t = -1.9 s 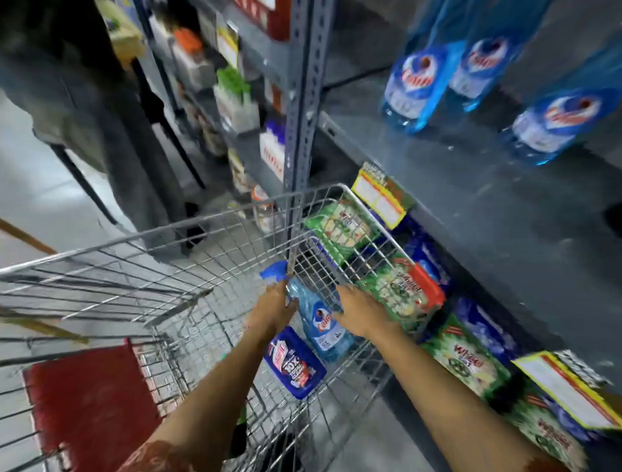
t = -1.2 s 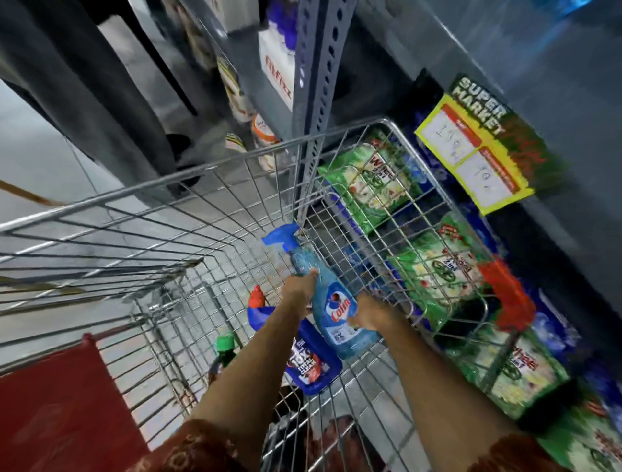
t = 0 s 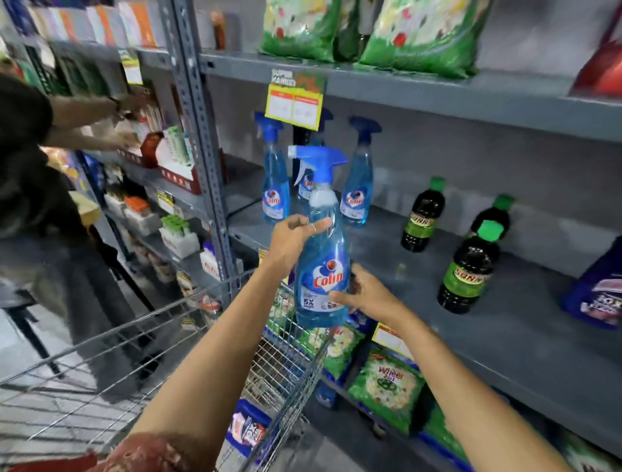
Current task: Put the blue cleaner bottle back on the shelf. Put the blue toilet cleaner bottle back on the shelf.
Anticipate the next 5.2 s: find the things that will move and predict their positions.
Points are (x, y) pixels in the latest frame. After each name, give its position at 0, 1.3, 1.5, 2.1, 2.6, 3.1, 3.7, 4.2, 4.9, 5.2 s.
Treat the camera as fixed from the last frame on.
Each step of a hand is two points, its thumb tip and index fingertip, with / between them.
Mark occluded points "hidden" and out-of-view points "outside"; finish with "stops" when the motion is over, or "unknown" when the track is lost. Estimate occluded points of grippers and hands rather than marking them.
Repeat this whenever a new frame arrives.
blue Colin spray bottle: (322, 255) (328, 200) stops
dark blue Harpic toilet cleaner bottle: (248, 428) (248, 428) (248, 428) (245, 429) (235, 403) (257, 308) (409, 288) (575, 323) outside (620, 330)
left hand: (329, 222)/(308, 228) (281, 241)/(281, 241) (242, 307)/(244, 303) (223, 413)/(228, 428) (217, 380)/(220, 393) (251, 270)/(243, 274) (414, 245)/(380, 258) (594, 301)/(567, 296) (596, 287)/(598, 289) (426, 276)/(434, 285)
right hand: (328, 296)/(332, 274) (309, 262)/(311, 255) (271, 313)/(271, 313) (255, 435)/(258, 423) (246, 414)/(251, 406) (270, 334)/(269, 314) (414, 330)/(418, 299) (569, 361)/(599, 351) outside (484, 332)/(492, 334)

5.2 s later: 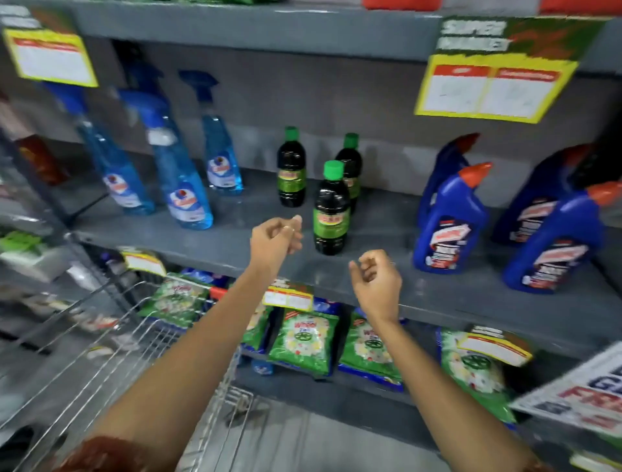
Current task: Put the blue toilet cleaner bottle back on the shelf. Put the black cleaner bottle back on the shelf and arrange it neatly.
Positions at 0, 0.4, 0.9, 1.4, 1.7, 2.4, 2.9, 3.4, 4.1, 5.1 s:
black Sunny bottle with green cap: outside outside outside outside (118, 424) (147, 293) (236, 232) (267, 210) (268, 206) (277, 210)
left hand: (284, 229)/(290, 236) (111, 368)/(115, 366) outside (106, 462)/(112, 464) (67, 398)/(77, 385) (105, 241)/(121, 233) (216, 182)/(233, 175) (258, 173)/(270, 166) (254, 203)/(255, 195) (279, 239)/(264, 222)
right hand: (345, 266)/(351, 266) (173, 354)/(174, 350) outside outside (99, 454)/(102, 439) (141, 334)/(132, 313) (217, 265)/(236, 234) (248, 232)/(271, 213) (298, 234)/(306, 233) (313, 244)/(346, 224)

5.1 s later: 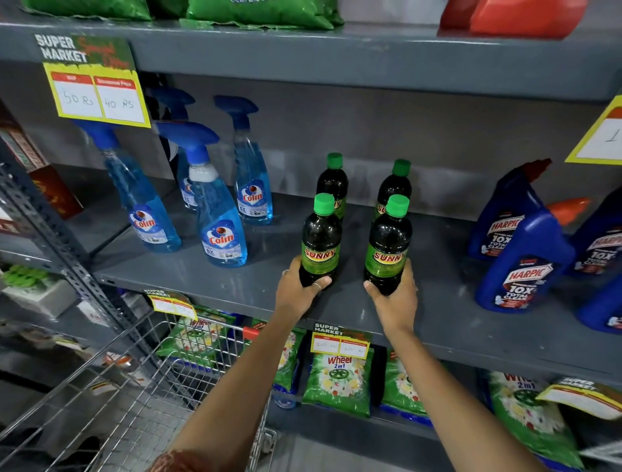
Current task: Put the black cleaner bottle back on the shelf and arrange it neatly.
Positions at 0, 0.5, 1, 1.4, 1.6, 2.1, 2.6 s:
left hand: (328, 277)/(308, 257) (247, 259)/(209, 249) (249, 253)/(197, 234) (244, 253)/(195, 238) (242, 252)/(196, 237) (241, 253)/(192, 238) (245, 256)/(184, 241)
right hand: (366, 282)/(400, 258) (466, 294)/(501, 295) (474, 287)/(548, 292) (475, 290)/(553, 292) (475, 290)/(550, 292) (478, 287)/(556, 293) (474, 293)/(546, 298)

